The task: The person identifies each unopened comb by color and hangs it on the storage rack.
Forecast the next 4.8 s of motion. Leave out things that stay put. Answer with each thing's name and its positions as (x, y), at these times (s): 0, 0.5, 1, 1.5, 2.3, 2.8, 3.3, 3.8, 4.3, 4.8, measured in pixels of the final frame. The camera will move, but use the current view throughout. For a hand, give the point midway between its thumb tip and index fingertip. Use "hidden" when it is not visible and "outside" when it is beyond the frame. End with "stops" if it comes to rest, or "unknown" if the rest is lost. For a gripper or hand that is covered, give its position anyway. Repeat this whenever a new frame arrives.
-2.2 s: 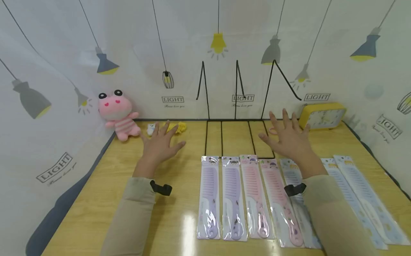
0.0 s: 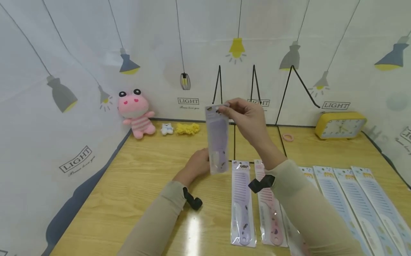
packaged purple comb: (218, 139) (213, 135) (216, 134) (216, 133) (222, 112) (224, 107) (215, 105) (220, 105) (216, 106) (216, 106)
right hand: (221, 111) (217, 104) (216, 103) (216, 115) (221, 104) (222, 100) (223, 102) (228, 115) (236, 138) (244, 159)

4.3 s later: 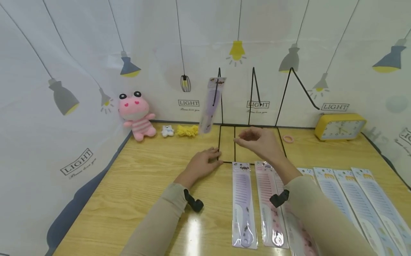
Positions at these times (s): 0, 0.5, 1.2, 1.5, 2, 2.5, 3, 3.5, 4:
packaged purple comb: (243, 204) (243, 204) (241, 201) (238, 201) (241, 199) (246, 198) (247, 199) (247, 198) (245, 191)
right hand: (237, 139) (244, 160) (245, 165) (247, 167) (247, 163) (250, 162) (251, 161) (251, 161) (249, 153)

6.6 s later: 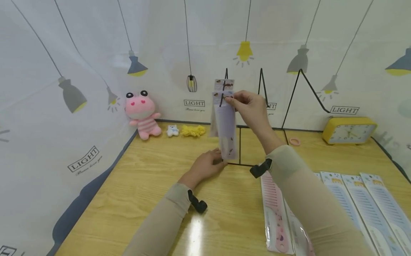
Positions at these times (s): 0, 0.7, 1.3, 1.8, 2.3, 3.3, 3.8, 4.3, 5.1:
packaged purple comb: (226, 127) (224, 114) stops
right hand: (226, 102) (227, 92) (229, 93) (233, 108) (244, 118) (270, 151) (272, 159) (271, 166) (274, 168)

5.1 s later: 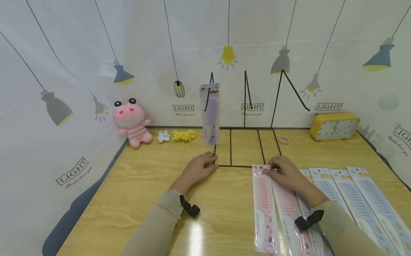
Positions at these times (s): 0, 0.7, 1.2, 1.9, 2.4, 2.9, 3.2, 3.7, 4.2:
packaged pink comb: (265, 208) (268, 199) (270, 191) (255, 151) (250, 142) (249, 140) (249, 133) (248, 118) (247, 114)
right hand: (264, 167) (268, 157) (273, 147) (263, 121) (259, 113) (257, 110) (256, 104) (253, 93) (252, 89)

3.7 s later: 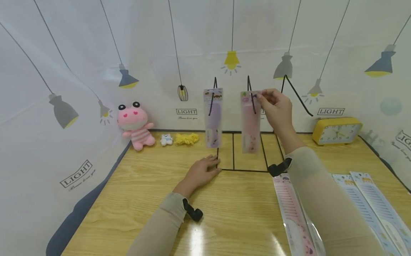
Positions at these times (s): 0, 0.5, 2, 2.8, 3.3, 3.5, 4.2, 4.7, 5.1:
packaged pink comb: (294, 217) (294, 217) (294, 217) (294, 217) (294, 217) (293, 217) (289, 219) (282, 222) (282, 219)
right hand: (256, 97) (255, 93) (264, 117) (275, 159) (277, 171) (276, 173) (275, 178) (277, 181) (278, 175)

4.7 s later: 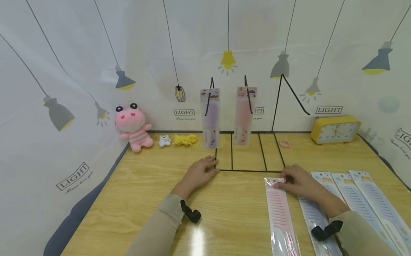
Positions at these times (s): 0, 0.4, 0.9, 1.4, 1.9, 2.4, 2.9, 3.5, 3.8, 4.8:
packaged pink comb: (281, 222) (281, 219) (282, 216) (281, 209) (273, 193) (254, 166) (246, 147) (247, 141) (247, 135) (245, 118)
right hand: (276, 181) (276, 175) (278, 170) (279, 161) (275, 147) (264, 131) (258, 117) (256, 112) (255, 107) (253, 92)

